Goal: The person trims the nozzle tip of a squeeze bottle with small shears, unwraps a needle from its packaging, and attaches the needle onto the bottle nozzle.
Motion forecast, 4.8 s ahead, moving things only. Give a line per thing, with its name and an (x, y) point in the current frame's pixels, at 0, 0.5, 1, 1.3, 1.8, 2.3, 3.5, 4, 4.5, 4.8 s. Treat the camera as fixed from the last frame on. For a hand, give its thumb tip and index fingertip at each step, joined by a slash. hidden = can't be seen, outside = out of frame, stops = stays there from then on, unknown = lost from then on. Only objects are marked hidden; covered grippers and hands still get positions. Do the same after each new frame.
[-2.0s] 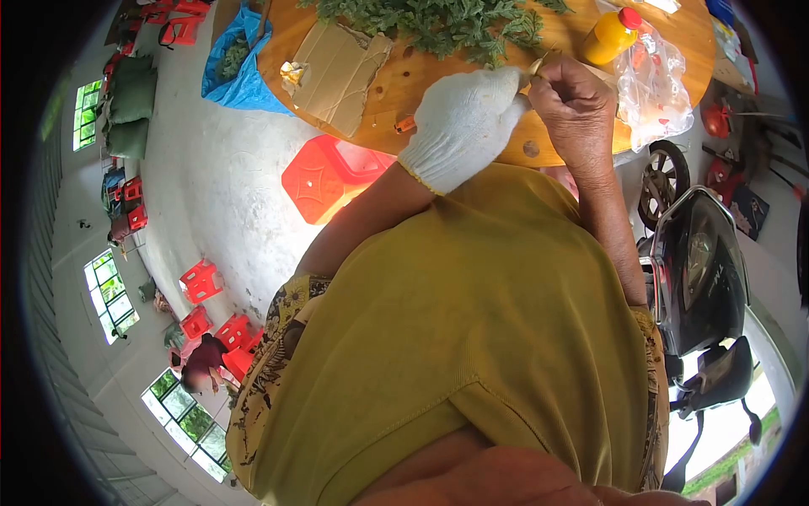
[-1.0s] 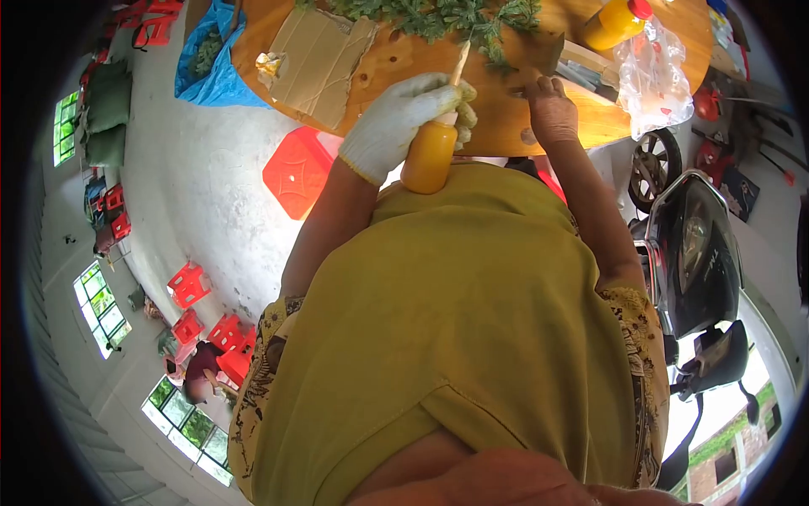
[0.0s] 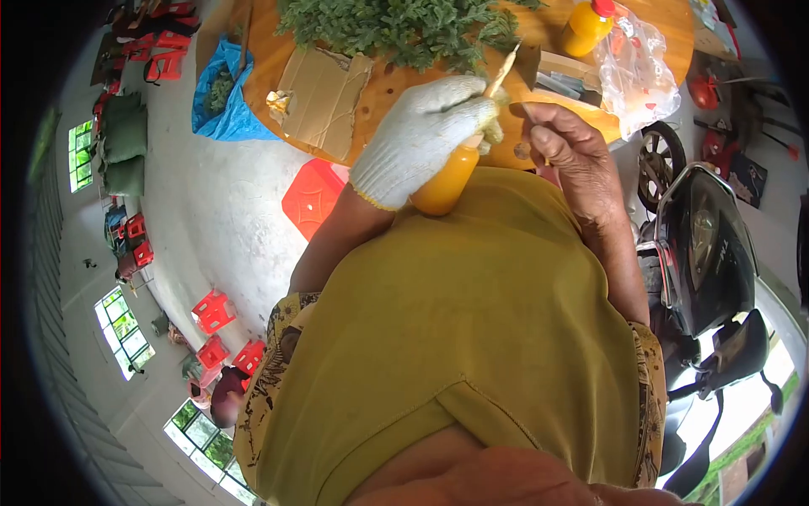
yellow squeeze bottle with long nozzle: (449, 177) (466, 165) (485, 169) (491, 169) (501, 173) (492, 172) (484, 181) (492, 160) (498, 162) (500, 166)
small dark shears: (526, 116) (539, 127) (562, 117) (570, 109) (574, 113) (560, 110) (562, 107) (566, 104) stops
thin metal needle: (517, 47) (522, 46) (559, 60) (569, 64) (577, 70) (562, 72) hidden (566, 61) (572, 63) (576, 70)
left hand: (486, 107)/(497, 104) (494, 101)/(510, 111) (530, 103)/(537, 104) (536, 107)/(542, 105) (547, 112)/(548, 101) (529, 113)/(532, 102) (541, 127)/(540, 127) (534, 102)/(537, 97) (541, 103)/(544, 95) (545, 110)/(544, 96)
right hand: (538, 124)/(520, 111) (543, 138)/(529, 124) (567, 129)/(552, 117) (574, 121)/(563, 110) (577, 124)/(565, 114) (563, 120)/(557, 114) (553, 119)/(563, 108) (561, 121)/(570, 108) stops

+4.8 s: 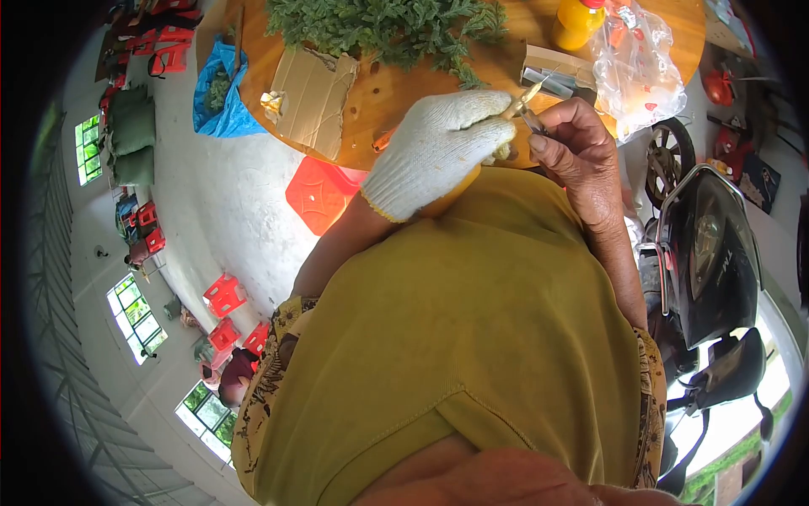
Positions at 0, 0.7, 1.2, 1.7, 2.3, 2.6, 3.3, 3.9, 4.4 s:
yellow squeeze bottle with long nozzle: (455, 192) (518, 112) (517, 111) (519, 99) (509, 100) (496, 88) (503, 88) (506, 82) (496, 73)
small dark shears: (533, 121) (531, 128) (530, 129) (533, 128) (545, 134) (533, 132) (529, 134) (529, 127) (515, 120)
thin metal needle: (546, 80) hidden hidden hidden hidden hidden hidden hidden (507, 43)
left hand: (504, 130)/(510, 110) (501, 135)/(498, 124) (505, 135)/(497, 127) (499, 126)/(495, 109) (505, 126)/(486, 120) (493, 114)/(477, 105) (489, 118)/(486, 93) (496, 121)/(492, 91) (498, 115)/(487, 98)
right hand: (529, 140)/(541, 127) (529, 142)/(539, 138) (528, 145)/(541, 140) (533, 127)/(538, 129) (546, 108)/(550, 116) (531, 116)/(523, 117) (526, 111)/(520, 117) (528, 103)/(524, 109) (512, 93)/(516, 101)

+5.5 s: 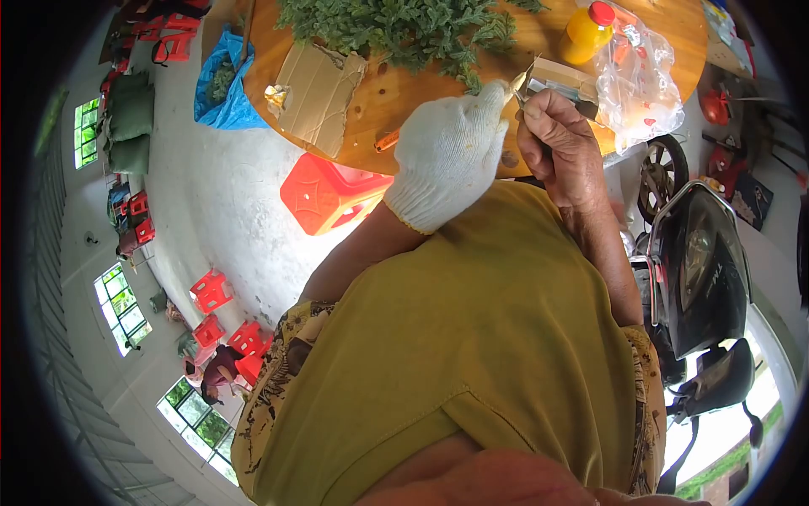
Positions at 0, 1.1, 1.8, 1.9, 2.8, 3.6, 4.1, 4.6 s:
yellow squeeze bottle with long nozzle: (514, 87) (502, 94) (507, 94) (507, 93) hidden (443, 179) (480, 72) (440, 176)
small dark shears: (531, 124) (518, 110) (520, 104) (520, 103) hidden (505, 115) (499, 118) (488, 123)
thin metal needle: hidden (524, 58) hidden hidden hidden hidden (492, 51) (501, 45)
left hand: (500, 128)/(502, 94) (495, 126)/(492, 99) (499, 125)/(493, 111) (497, 124)/(491, 107) (495, 119)/(487, 106) (470, 113)/(461, 90) (475, 108)/(464, 96) (467, 122)/(478, 101)
right hand: (531, 104)/(532, 115) (517, 115)/(526, 119) (515, 112)/(535, 114) (514, 110)/(534, 112) (498, 98)/(520, 105) (504, 116)/(503, 101) (470, 90)/(486, 88) (477, 87)/(492, 100)

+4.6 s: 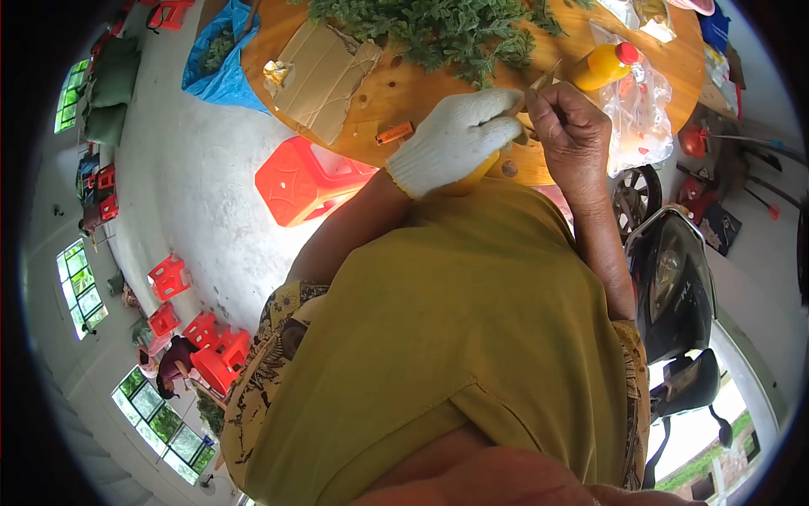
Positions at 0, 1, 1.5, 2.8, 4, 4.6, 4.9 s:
yellow squeeze bottle with long nozzle: (475, 172) (515, 107) (521, 128) (472, 124) (521, 84) (468, 188) (466, 193)
thin metal needle: (556, 66) hidden hidden hidden (553, 49) (540, 70) (543, 67)
left hand: (513, 126)/(522, 109) (493, 117)/(491, 108) (501, 137)/(488, 126) (512, 55)/(514, 54) (530, 105)/(513, 84) (505, 124)/(504, 125) (506, 120)/(503, 117)
right hand: (529, 97)/(539, 111) (540, 119)/(547, 96) (537, 122)/(547, 119) (547, 148)/(543, 150) (530, 80)/(529, 80) (530, 96)/(526, 98) (530, 95)/(532, 102)

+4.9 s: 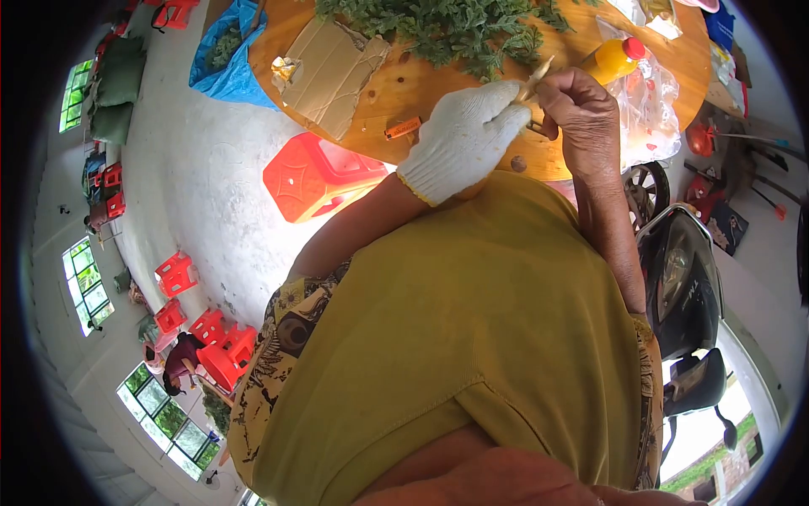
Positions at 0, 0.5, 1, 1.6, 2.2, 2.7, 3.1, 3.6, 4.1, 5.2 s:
yellow squeeze bottle with long nozzle: (475, 185) (480, 165) (516, 86) (529, 89) (488, 154) (486, 155) (524, 80) (531, 76) (529, 73) (526, 68)
thin metal needle: (551, 59) (527, 39) hidden hidden (534, 33) hidden hidden hidden hidden hidden
left hand: (515, 112)/(513, 109) (506, 95)/(518, 101) (511, 105)/(503, 93) (522, 114)/(517, 101) (510, 83)/(525, 87) (520, 96)/(516, 86) (531, 97)/(522, 80) (530, 101)/(513, 90) (531, 98)/(524, 77) (526, 87)/(518, 75)
right hand: (539, 87)/(541, 93) (536, 81)/(530, 71) (538, 83)/(530, 77) (543, 89)/(546, 94) (544, 74)/(544, 82) (541, 74)/(537, 67) (537, 74)/(536, 75) (541, 77)/(545, 82) (539, 74)/(545, 76) (547, 49)/(541, 54)

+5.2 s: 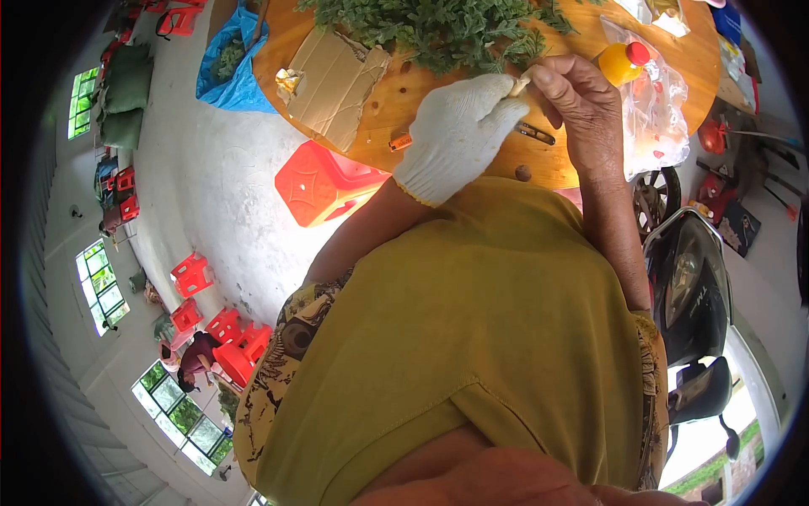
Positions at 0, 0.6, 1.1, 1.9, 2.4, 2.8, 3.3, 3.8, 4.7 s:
yellow squeeze bottle with long nozzle: (518, 87) (471, 181) (474, 188) (484, 188) (496, 192) (498, 203) (529, 125) (519, 88) (524, 89)
thin metal needle: hidden (559, 62) (568, 72) (586, 75) (569, 56) (576, 68) (556, 89) (520, 55) (531, 39)
left hand: (518, 108)/(511, 95) (532, 110)/(528, 122) (536, 120)/(530, 124) (542, 125)/(536, 117) (545, 112)/(554, 124) (538, 124)/(556, 139) (561, 155)/(533, 144) (543, 110)/(513, 117) (527, 114)/(504, 113)
right hand: (538, 68)/(533, 72) (542, 71)/(540, 82) (554, 77)/(552, 92) (560, 82)/(558, 97) (570, 73)/(554, 86) (570, 99)/(558, 86) (559, 101)/(554, 81) (517, 64)/(527, 66) (531, 51)/(541, 71)

